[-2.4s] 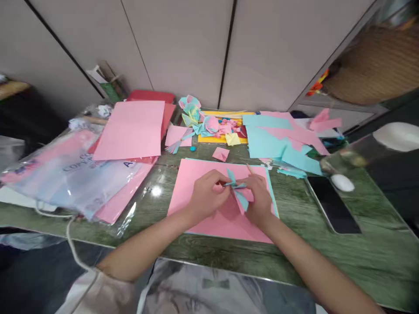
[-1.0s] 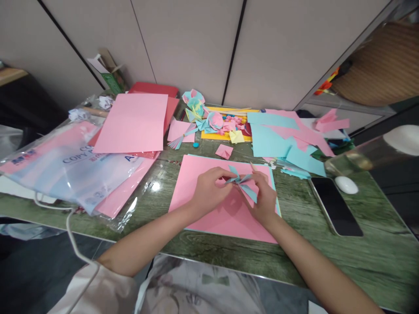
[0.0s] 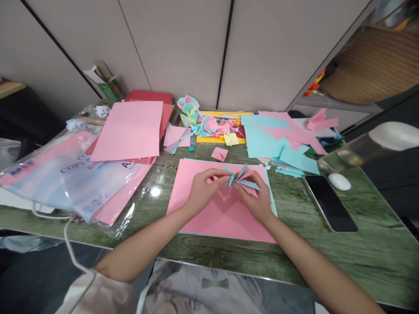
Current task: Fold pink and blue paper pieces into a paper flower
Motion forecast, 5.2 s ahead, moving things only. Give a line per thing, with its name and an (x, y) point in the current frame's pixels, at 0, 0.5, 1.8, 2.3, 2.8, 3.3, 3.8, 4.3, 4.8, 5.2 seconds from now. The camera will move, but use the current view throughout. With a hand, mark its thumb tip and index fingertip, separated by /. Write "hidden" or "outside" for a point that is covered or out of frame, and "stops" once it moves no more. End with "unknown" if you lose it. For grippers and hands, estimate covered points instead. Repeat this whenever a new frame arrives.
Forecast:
pink and blue folded paper flower: (237, 180) (237, 182) (227, 178) (227, 180) (229, 181) (227, 188) (232, 185) stops
left hand: (228, 177)/(230, 175) (232, 182)/(229, 181) (225, 174)/(222, 168) (225, 182)/(226, 178) (221, 182)/(225, 175) (230, 182)/(226, 176) (234, 185)/(231, 177) (234, 188)/(236, 180) (234, 188)/(233, 182) (234, 187)/(230, 185)
right hand: (235, 184)/(238, 180) (234, 189)/(237, 185) (235, 184)/(232, 177) (231, 188)/(229, 173) (240, 179)/(233, 177) (236, 183)/(231, 178) (239, 186)/(235, 178) (241, 187)/(237, 184) (240, 190)/(240, 190) (237, 190)/(238, 186)

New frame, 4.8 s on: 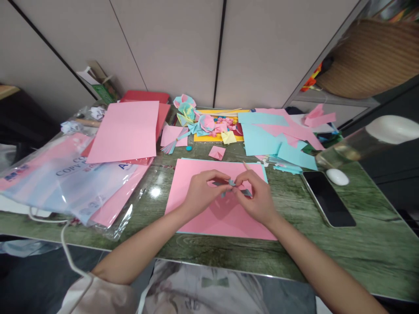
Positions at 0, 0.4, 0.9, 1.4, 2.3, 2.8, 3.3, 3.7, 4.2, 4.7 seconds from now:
pink and blue folded paper flower: (230, 186) (229, 186) (230, 185) (230, 185) (226, 191) (224, 195) (225, 195) (223, 198) (223, 196) (219, 198)
left hand: (231, 187)/(230, 181) (231, 186)/(227, 183) (233, 186)/(232, 177) (236, 198)/(232, 170) (228, 189)/(224, 183) (226, 188)/(225, 184) (226, 186)/(226, 185) (223, 190)/(223, 190) (222, 190)/(222, 189) (221, 196)/(221, 190)
right hand: (237, 188)/(237, 188) (234, 188)/(235, 185) (232, 186)/(240, 185) (240, 178)/(244, 182) (229, 185)/(231, 183) (227, 190)/(230, 185) (229, 190)/(232, 184) (226, 194)/(227, 189) (227, 195)/(228, 191) (224, 197)/(224, 190)

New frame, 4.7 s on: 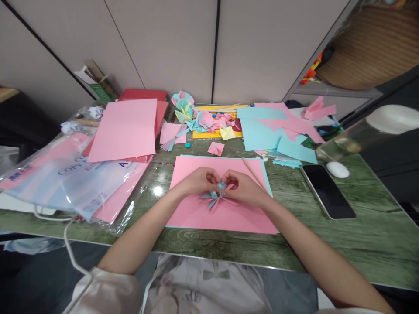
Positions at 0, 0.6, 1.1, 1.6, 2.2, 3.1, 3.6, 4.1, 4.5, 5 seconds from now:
pink and blue folded paper flower: (218, 193) (217, 194) (218, 191) (221, 193) (221, 189) (229, 177) (229, 180) (228, 176) (223, 173) (224, 173)
left hand: (220, 191)/(219, 185) (219, 188)/(219, 187) (219, 180)/(222, 180) (223, 191)/(224, 185) (221, 186)/(224, 184) (223, 182)/(231, 172) (222, 185)/(229, 178) (226, 181)/(227, 176) stops
right hand: (223, 192)/(223, 185) (220, 191)/(223, 188) (224, 186)/(227, 183) (226, 191)/(225, 184) (225, 187)/(227, 185) (239, 176)/(235, 173) (241, 177)/(235, 181) (238, 176)/(233, 178) (232, 177)/(229, 173) (230, 178)/(228, 171)

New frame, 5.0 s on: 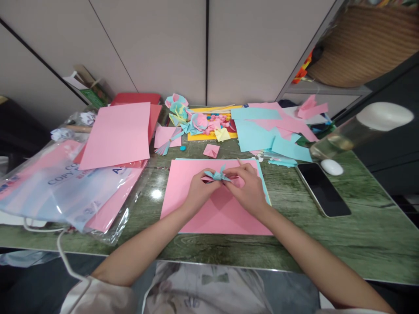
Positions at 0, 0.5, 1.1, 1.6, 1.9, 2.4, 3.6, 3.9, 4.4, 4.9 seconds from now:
left hand: (221, 183)/(219, 179) (221, 178)/(216, 171) (222, 180)/(221, 167) (223, 178)/(220, 170) (221, 177)/(218, 171) (219, 175)/(215, 173) (214, 170)/(213, 163) (215, 172)/(216, 164) (213, 171)/(212, 163) (217, 174)/(217, 156)
right hand: (226, 180)/(223, 174) (227, 179)/(222, 173) (232, 176)/(228, 173) (228, 179)/(226, 171) (230, 174)/(231, 174) (229, 178)/(226, 173) (235, 176)/(230, 174) (229, 176)/(226, 176) stops

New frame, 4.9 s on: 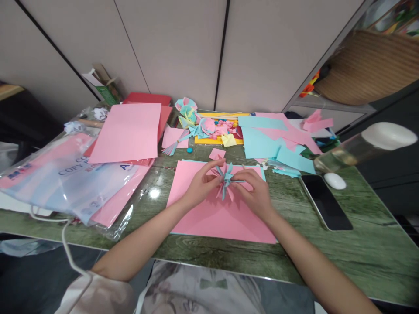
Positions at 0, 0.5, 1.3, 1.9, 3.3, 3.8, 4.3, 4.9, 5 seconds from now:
pink and blue folded paper flower: (227, 180) (227, 183) (227, 183) (221, 174) (223, 177) (229, 178) (229, 190) (226, 189) (225, 189)
left hand: (224, 178)/(226, 160) (223, 182)/(234, 179) (228, 184)/(232, 176) (221, 175)/(210, 154) (225, 181)/(222, 180) (221, 184)/(222, 158) (233, 189)/(230, 189) (228, 184)/(229, 181) (227, 183)/(227, 181)

